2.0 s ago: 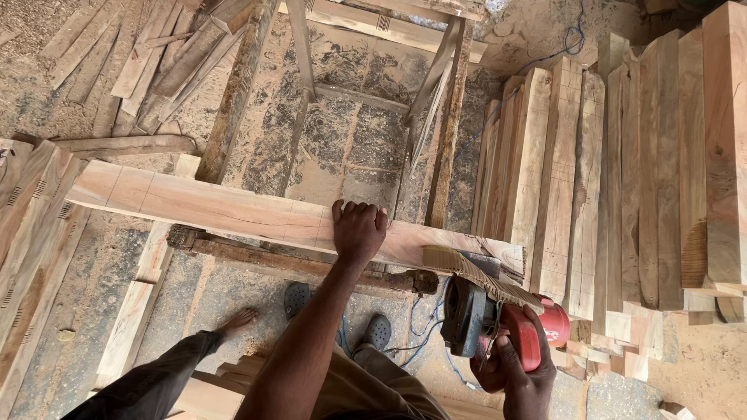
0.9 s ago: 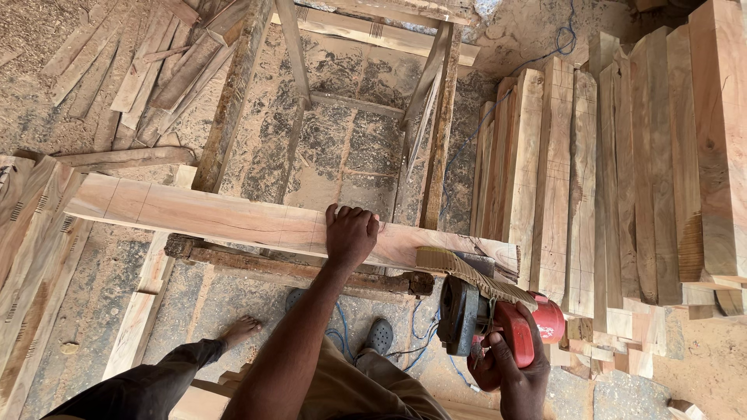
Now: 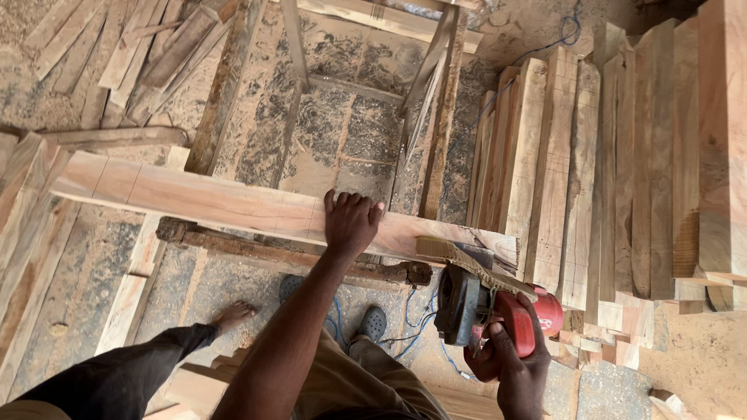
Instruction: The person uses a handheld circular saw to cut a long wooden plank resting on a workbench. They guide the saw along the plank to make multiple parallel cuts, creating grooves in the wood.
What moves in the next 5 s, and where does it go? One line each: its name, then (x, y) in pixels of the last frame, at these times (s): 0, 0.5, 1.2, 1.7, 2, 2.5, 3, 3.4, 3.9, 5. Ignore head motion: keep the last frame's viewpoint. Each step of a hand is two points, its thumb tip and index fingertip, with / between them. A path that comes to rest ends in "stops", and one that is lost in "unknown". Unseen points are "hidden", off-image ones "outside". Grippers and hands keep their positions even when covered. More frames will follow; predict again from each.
red and grey handheld circular saw: (490, 307) (486, 305) (489, 306) (489, 302) (490, 300) (489, 292) (491, 275) (492, 261) (491, 221) (522, 307)
left hand: (378, 204)/(367, 211) (387, 205)/(376, 211) (383, 209)/(378, 209) (389, 207)/(380, 200) (387, 207)/(379, 215) (388, 205)/(379, 214) (389, 205)/(378, 213) (391, 205)/(379, 209) (391, 207)/(380, 210) (402, 205)/(391, 214)
right hand: (497, 327)/(517, 297) (499, 322)/(516, 297) (495, 325)/(517, 295) (498, 323)/(516, 296) (499, 318)/(517, 292) (499, 306)/(521, 282) (500, 290)/(520, 265) (501, 273)/(520, 248) (508, 233)/(526, 201) (537, 329)/(554, 296)

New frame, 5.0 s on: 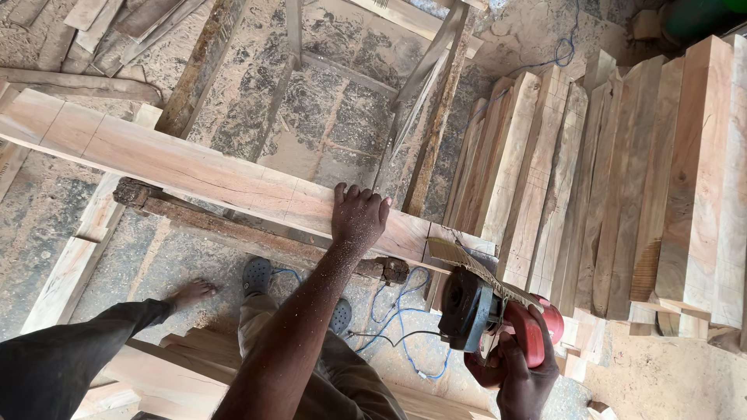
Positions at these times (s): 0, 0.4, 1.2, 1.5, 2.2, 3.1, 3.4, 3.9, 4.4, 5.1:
red and grey handheld circular saw: (494, 315) (493, 311) (496, 288) (498, 280) (503, 242) (489, 306) (496, 273) (512, 225) (485, 311) (516, 213)
right hand: (505, 338)/(526, 308) (505, 334)/(525, 307) (508, 311)/(528, 283) (511, 303)/(531, 274) (519, 262)/(537, 233) (502, 330)/(521, 301) (512, 293)/(530, 262) (530, 249)/(544, 216) (495, 338)/(513, 306) (532, 227)/(549, 203)

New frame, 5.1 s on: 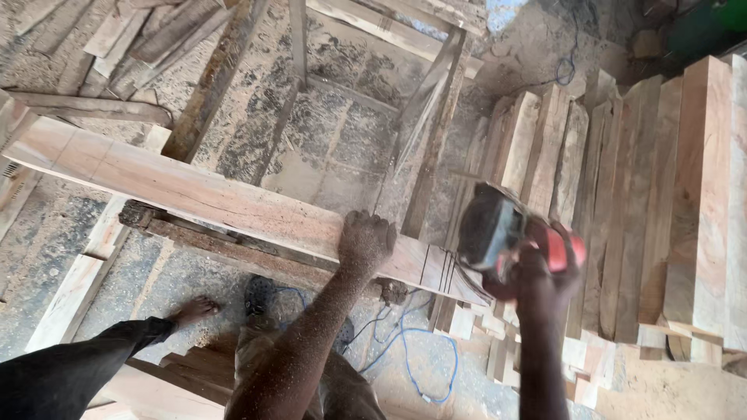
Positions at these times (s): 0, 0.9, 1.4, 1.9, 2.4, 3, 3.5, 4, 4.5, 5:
red and grey handheld circular saw: (514, 236) (487, 294) (516, 274) (478, 322) (492, 235) (471, 347) (478, 295) (496, 218) (571, 313) (411, 339)
left hand: (394, 227)/(379, 233) (388, 240)/(379, 244) (394, 228)/(378, 239) (396, 227)/(383, 233) (396, 228)/(381, 236) (395, 228)/(381, 235) (393, 228)/(383, 233) (396, 226)/(380, 234) (355, 273)/(354, 233) (183, 171)/(179, 140)
right hand: (530, 250)/(546, 225) (499, 310)/(518, 281) (537, 310)/(551, 266) (487, 352)/(503, 319) (504, 249)/(522, 221) (481, 377)/(493, 342) (490, 313)/(509, 285) (509, 234)/(526, 204) (595, 343)/(605, 295) (448, 373)/(439, 334)

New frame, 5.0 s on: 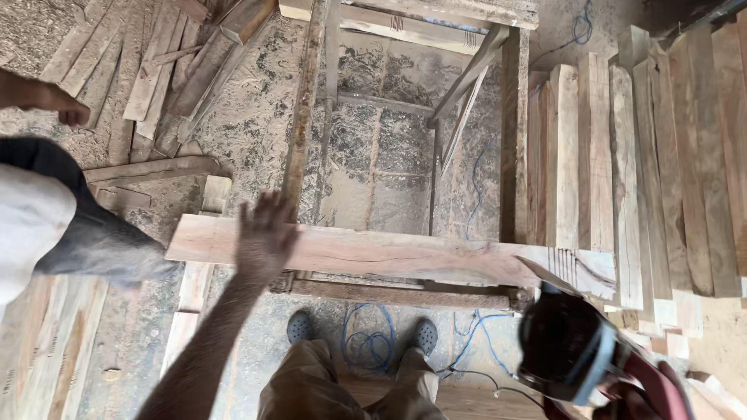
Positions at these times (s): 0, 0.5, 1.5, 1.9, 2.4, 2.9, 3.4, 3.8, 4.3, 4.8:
red and grey handheld circular saw: (584, 350) (447, 320) (436, 311) (436, 308) (436, 298) (441, 290) (440, 282) stops
left hand: (301, 229)/(288, 200) (322, 220)/(311, 221) (339, 226)/(330, 227) (339, 225)/(331, 227) (339, 226)/(330, 228) (339, 223)/(330, 227) (338, 224)/(328, 228) (337, 225)/(329, 228) (410, 335)/(406, 323) (427, 326)/(426, 321)
right hand: (641, 378)/(611, 341) (461, 347)/(483, 311) (445, 334)/(468, 306) (444, 329)/(467, 301) (444, 318)/(468, 290) (450, 311)/(470, 283) (448, 300)/(470, 274) (446, 300)/(468, 272) (451, 307)/(473, 276) (448, 308)/(470, 274)

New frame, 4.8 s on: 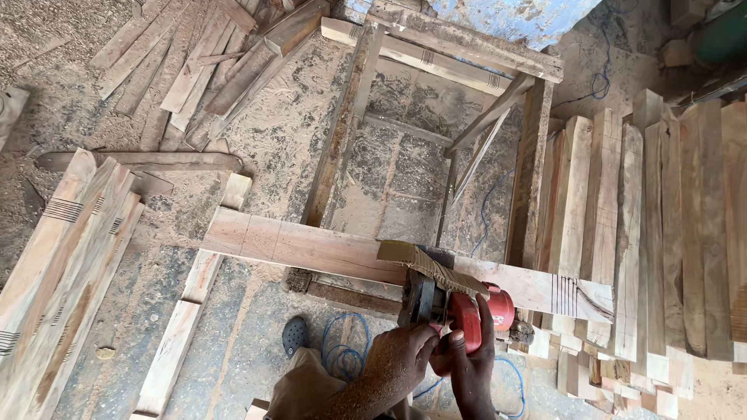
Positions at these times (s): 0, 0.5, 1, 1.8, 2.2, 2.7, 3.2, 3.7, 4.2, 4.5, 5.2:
left hand: (434, 341)/(433, 337) (438, 306)/(440, 323) (430, 290)/(430, 274) (441, 303)/(439, 292) (449, 293)/(439, 280) (438, 282)/(438, 267) (361, 196)/(380, 206) (449, 264)/(445, 254) (435, 263)/(434, 259) (343, 222)/(342, 214) (354, 232)/(342, 231)
right hand: (456, 328)/(479, 299) (454, 326)/(476, 297) (453, 325)/(470, 297) (451, 326)/(469, 298) (451, 324)/(468, 297) (451, 322)/(468, 295) (451, 321)/(467, 296) (450, 323)/(469, 297) (448, 324)/(468, 298) (449, 324)/(466, 296) (450, 331)/(462, 311)

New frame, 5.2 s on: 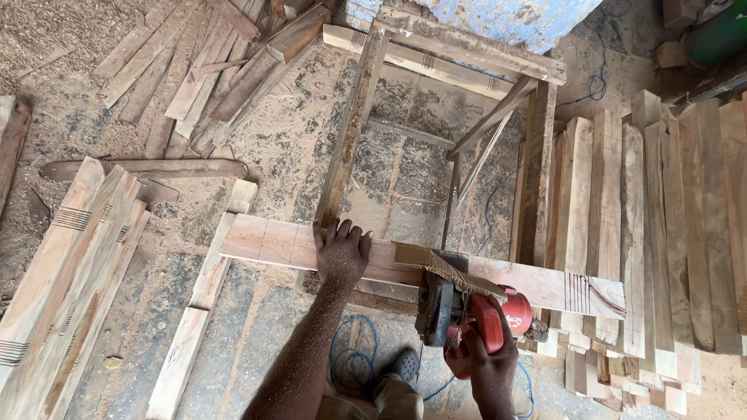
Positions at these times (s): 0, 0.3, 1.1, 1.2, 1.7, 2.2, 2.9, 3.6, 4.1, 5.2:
red and grey handheld circular saw: (466, 306) (464, 337) (466, 311) (465, 308) (467, 299) (467, 285) (483, 228) (500, 327) (497, 321) (495, 292)
left hand: (369, 234)/(357, 233) (370, 233)/(360, 226) (375, 234)/(368, 235) (376, 235)/(368, 236) (378, 232)/(369, 234) (379, 235)/(368, 238) (379, 232)/(368, 237) (397, 237)/(385, 234) (397, 237)/(387, 238) (398, 237)/(388, 241)
right hand: (469, 330)/(479, 309) (472, 363)/(493, 334) (476, 332)/(483, 312) (476, 330)/(483, 309) (477, 316)/(484, 294) (478, 303)/(485, 281) (501, 246)/(507, 220) (513, 350)/(526, 320) (511, 342)/(525, 314) (510, 309)/(521, 287)

